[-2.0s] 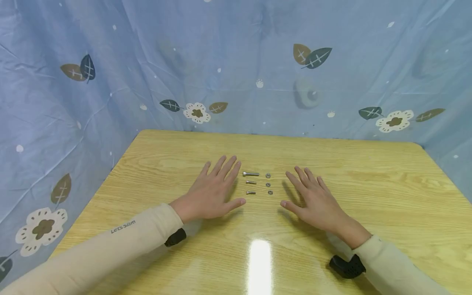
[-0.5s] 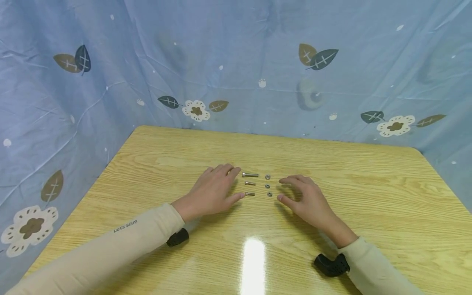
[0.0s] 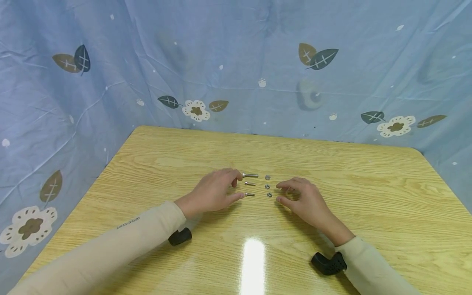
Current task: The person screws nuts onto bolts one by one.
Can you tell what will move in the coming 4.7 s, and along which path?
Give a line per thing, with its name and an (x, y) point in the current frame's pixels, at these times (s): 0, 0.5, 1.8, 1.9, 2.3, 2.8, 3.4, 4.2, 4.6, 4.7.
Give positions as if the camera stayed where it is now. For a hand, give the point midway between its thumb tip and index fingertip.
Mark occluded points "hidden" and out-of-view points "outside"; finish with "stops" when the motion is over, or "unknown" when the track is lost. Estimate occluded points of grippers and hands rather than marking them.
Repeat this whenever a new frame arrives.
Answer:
short silver bolt: (249, 195) (249, 195) (249, 195) (249, 195) (250, 194) (250, 194) (253, 193) (259, 188) stops
silver hex nut: (269, 195) (269, 195) (268, 195) (268, 194) (268, 194) (268, 193) (265, 192) (265, 187) stops
left hand: (244, 189) (247, 195) (247, 196) (247, 196) (247, 196) (246, 196) (252, 195) (257, 192) stops
right hand: (278, 194) (274, 196) (270, 197) (270, 197) (269, 197) (269, 196) (266, 192) (266, 187) stops

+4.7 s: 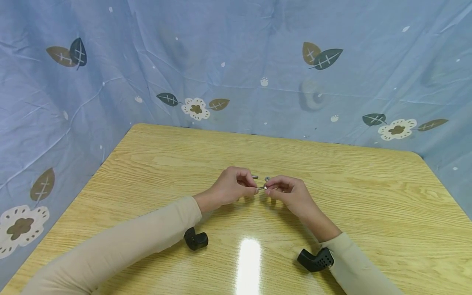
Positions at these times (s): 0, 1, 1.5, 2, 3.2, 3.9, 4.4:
left hand: (258, 191) (257, 191) (258, 190) (259, 192) (259, 189) (260, 182) (260, 183)

